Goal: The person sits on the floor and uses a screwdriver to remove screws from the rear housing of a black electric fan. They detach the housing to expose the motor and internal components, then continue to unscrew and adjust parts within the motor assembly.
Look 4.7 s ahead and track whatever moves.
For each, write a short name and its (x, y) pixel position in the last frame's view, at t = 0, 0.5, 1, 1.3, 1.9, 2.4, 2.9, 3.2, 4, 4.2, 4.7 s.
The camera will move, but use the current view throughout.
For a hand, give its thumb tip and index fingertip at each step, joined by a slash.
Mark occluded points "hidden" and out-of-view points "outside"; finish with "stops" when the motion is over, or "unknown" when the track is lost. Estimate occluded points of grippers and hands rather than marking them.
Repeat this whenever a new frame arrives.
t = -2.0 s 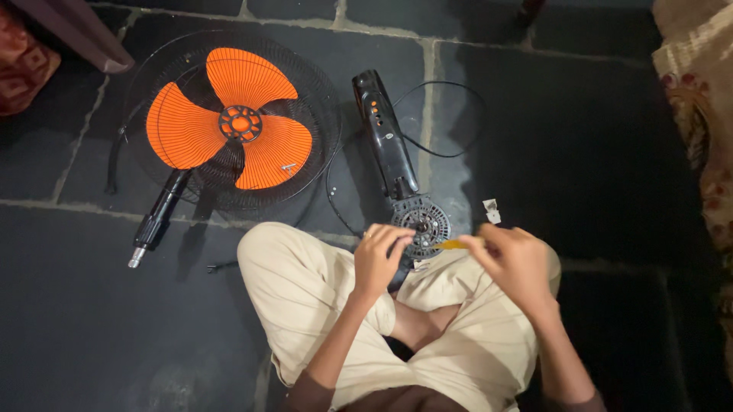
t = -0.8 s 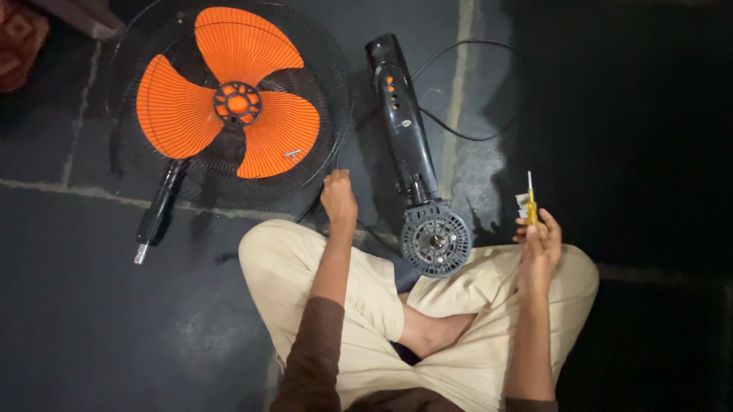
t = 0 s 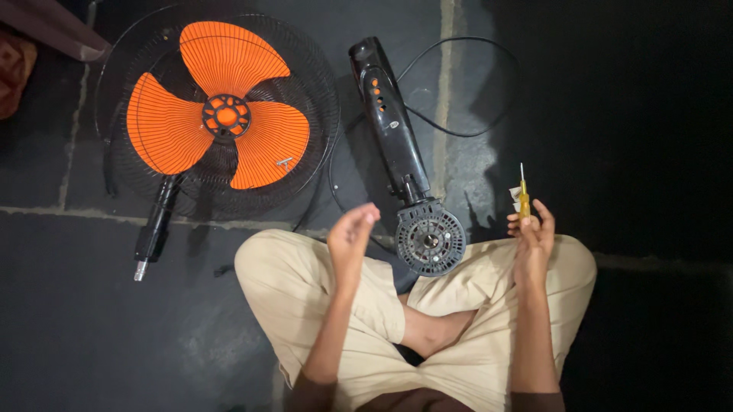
yellow-handled screwdriver: (523, 198) (519, 200) (520, 202) (519, 202) (517, 201) (517, 193) (515, 196) (518, 209) (437, 260) (432, 256) (436, 252)
left hand: (370, 216)/(371, 207) (410, 255)/(410, 247) (409, 254)/(412, 249) (413, 253)/(414, 250) (410, 257)/(416, 246) (408, 260)/(414, 251) (420, 259)/(416, 251) (418, 249)/(412, 246) (394, 233)/(396, 228) (397, 231)/(400, 226) (399, 230)/(402, 226)
right hand: (525, 218)/(535, 200) (522, 220)/(536, 202) (524, 221)/(536, 205) (523, 222)/(536, 206) (522, 220)/(534, 204) (524, 213)/(533, 198) (526, 215)/(532, 203) (537, 218)/(535, 210) (450, 271)/(444, 261) (451, 268)/(441, 256) (441, 263)/(446, 252)

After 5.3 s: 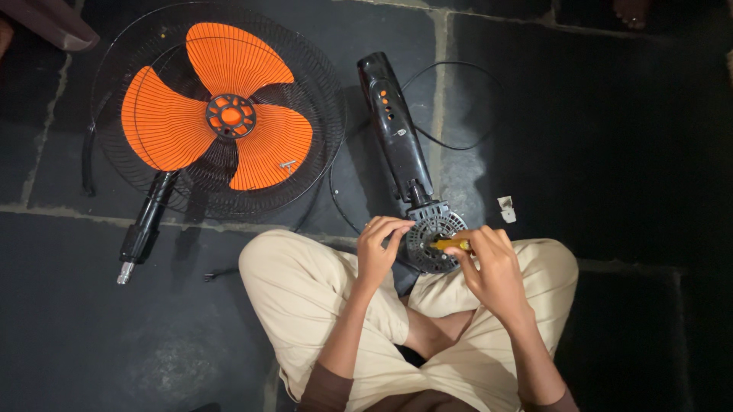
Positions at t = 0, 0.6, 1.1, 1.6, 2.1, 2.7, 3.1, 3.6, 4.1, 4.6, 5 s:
yellow-handled screwdriver: (448, 244) (443, 243) (435, 239) (444, 240) (437, 240) (445, 241) (429, 244) (434, 240) (432, 240) (438, 241) (441, 241)
left hand: (406, 227)/(410, 223) (422, 244)/(420, 235) (428, 246)/(429, 238) (428, 250)/(424, 237) (426, 242)/(428, 236) stops
right hand: (450, 250)/(457, 243) (436, 245)/(447, 241) (441, 250)/(442, 228) (426, 236)/(454, 246) (455, 244)/(443, 231) (430, 240)/(451, 240) (440, 252)/(434, 242) (434, 246)/(448, 237) (428, 255)/(439, 236) (427, 244)/(444, 238) (426, 229)/(450, 239)

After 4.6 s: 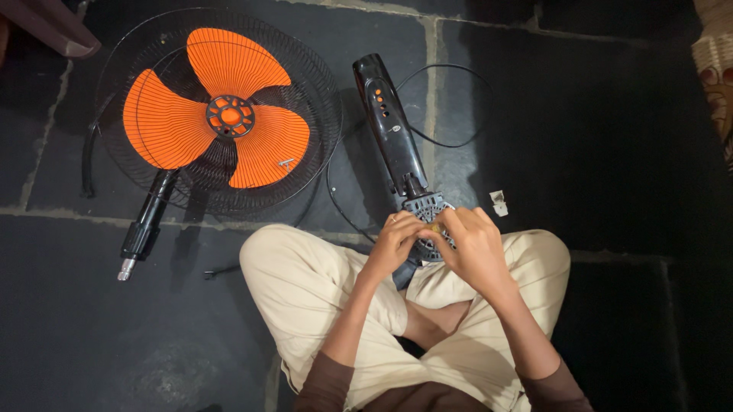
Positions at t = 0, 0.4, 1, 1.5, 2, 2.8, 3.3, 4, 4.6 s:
left hand: (421, 234)/(424, 228) (423, 235)/(421, 228) (417, 236)/(426, 227) (390, 212)/(398, 208) (367, 207)/(378, 205) (372, 208)/(382, 208) (373, 208)/(383, 207) (384, 212)/(392, 210) (419, 236)/(415, 229)
right hand: (423, 232)/(440, 226) (422, 218)/(446, 228) (425, 240)/(437, 229) (446, 234)/(450, 219) (452, 234)/(445, 217) (453, 235)/(434, 218) (448, 237)/(429, 228) (452, 239)/(428, 227) (440, 231)/(428, 222)

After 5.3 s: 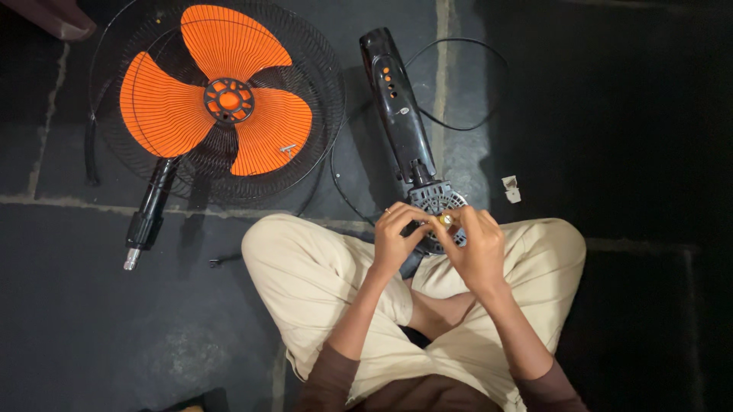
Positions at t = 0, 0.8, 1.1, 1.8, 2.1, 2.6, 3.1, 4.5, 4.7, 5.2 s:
yellow-handled screwdriver: (443, 220) (440, 226) (443, 226) (497, 212) (494, 203) (491, 203) (493, 205) (494, 207) (501, 195) (502, 205)
left hand: (432, 226)/(425, 218) (430, 228)/(425, 223) (427, 228)/(431, 219) (329, 177)/(332, 166) (331, 180)/(336, 170) (370, 193)/(373, 187) (433, 205)/(452, 190) (417, 208)/(437, 201) (412, 207)/(433, 201) (455, 202)/(455, 191)
right hand: (432, 221)/(449, 217) (452, 231)/(436, 222) (447, 227)/(448, 222) (503, 183)/(493, 186) (498, 180)/(488, 182) (495, 182)/(487, 180) (497, 185)/(488, 183) (500, 185)/(490, 184) (510, 181)/(501, 173) (501, 208)/(524, 191)

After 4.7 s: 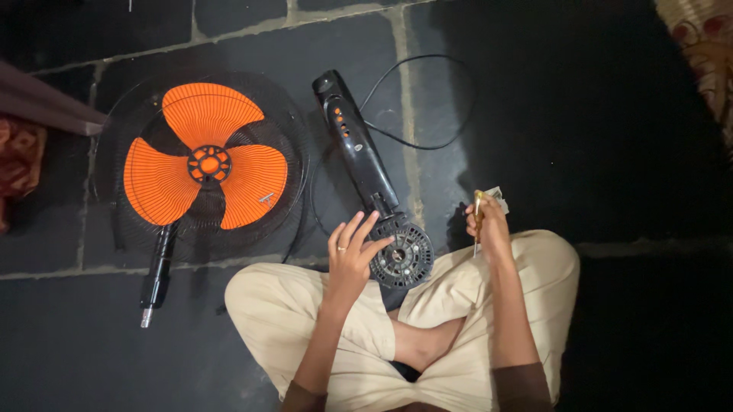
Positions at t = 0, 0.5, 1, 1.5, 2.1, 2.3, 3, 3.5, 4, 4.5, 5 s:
yellow-handled screwdriver: (478, 213) (438, 240) (404, 247) (403, 246) (402, 247) (403, 249) (403, 249) (391, 249) (405, 252) (386, 245) (406, 243)
left hand: (370, 244)/(388, 237) (391, 243)/(391, 231) (400, 252)/(402, 247) (400, 249)/(404, 245) (400, 249)/(404, 246) (400, 250)/(404, 245) (401, 255)/(408, 242) (405, 252)/(409, 244) (402, 258)/(398, 238) (399, 245)/(407, 234) (400, 249)/(400, 238)
right hand: (484, 198)/(475, 190) (439, 242)/(454, 224) (410, 246)/(408, 232) (399, 250)/(409, 239) (398, 250)/(409, 240) (398, 252)/(408, 241) (395, 254)/(410, 242) (403, 254)/(396, 241) (388, 244)/(422, 255) (395, 248)/(389, 238) (388, 239)/(414, 243)

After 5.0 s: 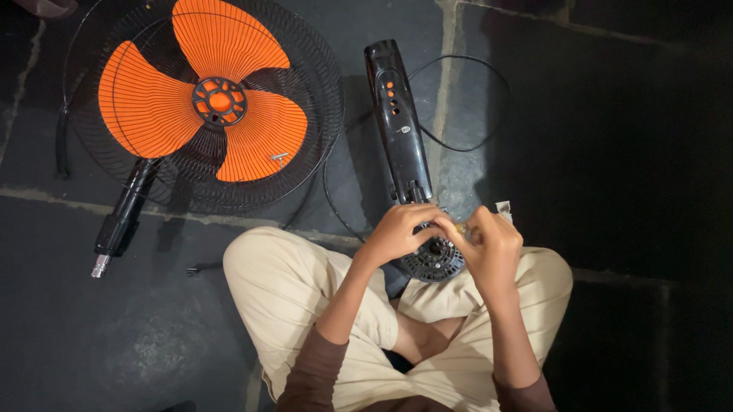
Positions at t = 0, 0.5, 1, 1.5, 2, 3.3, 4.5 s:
right hand: (441, 221)/(470, 230) (456, 236)/(442, 211) (445, 227)/(470, 235) (456, 242)/(451, 217) (445, 234)/(453, 221) (455, 235)/(458, 225) (457, 239)/(454, 225)

